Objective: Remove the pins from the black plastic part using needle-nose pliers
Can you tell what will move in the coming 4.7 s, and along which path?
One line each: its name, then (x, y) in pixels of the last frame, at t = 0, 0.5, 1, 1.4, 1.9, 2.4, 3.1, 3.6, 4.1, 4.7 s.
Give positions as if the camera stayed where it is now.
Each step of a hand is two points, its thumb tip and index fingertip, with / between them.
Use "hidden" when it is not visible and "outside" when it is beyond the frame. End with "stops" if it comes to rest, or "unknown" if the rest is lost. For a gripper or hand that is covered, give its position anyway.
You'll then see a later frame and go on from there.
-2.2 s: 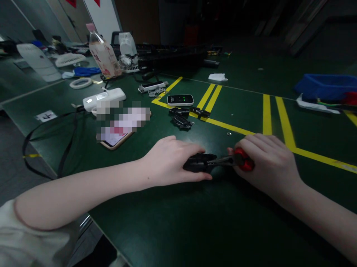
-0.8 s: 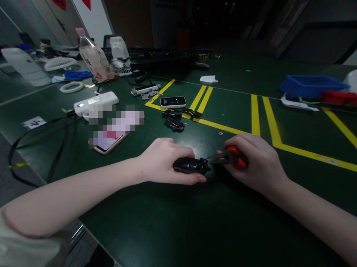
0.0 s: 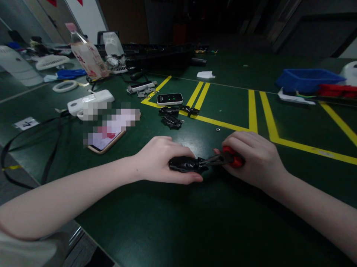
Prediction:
black plastic part: (187, 165) (187, 164) (187, 163) (189, 167) (188, 166) (189, 164) (188, 164) (187, 164) (192, 152) (197, 162)
left hand: (203, 180)/(190, 168) (204, 178)/(190, 165) (202, 178)/(191, 162) (205, 178)/(184, 172) (206, 182)/(190, 166) (205, 181)/(196, 159) (205, 178)/(193, 161) (203, 180)/(192, 163) (202, 169)/(198, 125) (198, 142)/(199, 143)

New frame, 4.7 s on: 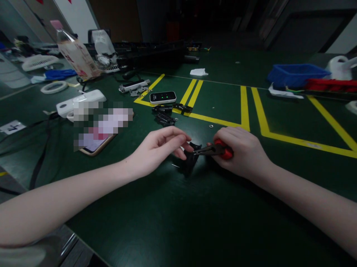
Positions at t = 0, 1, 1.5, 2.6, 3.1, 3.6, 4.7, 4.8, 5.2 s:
red-handled needle-nose pliers: (215, 150) (217, 156) (216, 161) (217, 160) (220, 161) (220, 166) (222, 164) (223, 164) (224, 162)
black plastic part: (190, 159) (192, 165) (191, 167) (194, 171) (196, 174) (198, 175) (193, 174) stops
left hand: (190, 138)/(191, 139) (191, 187)/(205, 143) (193, 189)/(205, 149) (195, 193)/(206, 153) (196, 196)/(212, 158) (199, 196)/(210, 155) (195, 197)/(209, 151) (195, 197)/(209, 151) (190, 196)/(206, 152)
right hand: (211, 148)/(215, 148) (210, 150)/(214, 151) (208, 156)/(213, 157) (207, 156)/(213, 156) (206, 159)/(213, 160) (206, 164)/(212, 165) (209, 158)/(217, 161) (209, 158)/(217, 161) (210, 155)/(217, 158)

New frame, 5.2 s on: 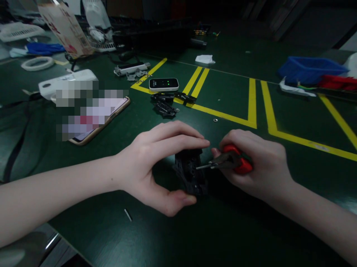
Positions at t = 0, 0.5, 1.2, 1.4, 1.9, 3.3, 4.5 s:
red-handled needle-nose pliers: (230, 160) (228, 163) (226, 162) (225, 165) (227, 155) (275, 162) (269, 149)
black plastic part: (191, 172) (191, 173) (187, 174) (188, 174) (185, 168) (216, 170) (208, 176)
small metal pin: (202, 167) (198, 171) (196, 174) (193, 178) (196, 164) (247, 162) (274, 175)
left hand: (191, 200)/(214, 149) (190, 194)/(210, 150) (184, 198)/(202, 158) (186, 197)/(200, 158) (190, 174)/(190, 166) (157, 175)/(156, 181) (212, 185)/(219, 167)
right hand: (214, 152)/(222, 156) (215, 153)/(221, 157) (215, 152)/(222, 155) (217, 153)/(222, 156) (219, 149)/(224, 151) (261, 153)/(268, 159) (286, 178)/(280, 171)

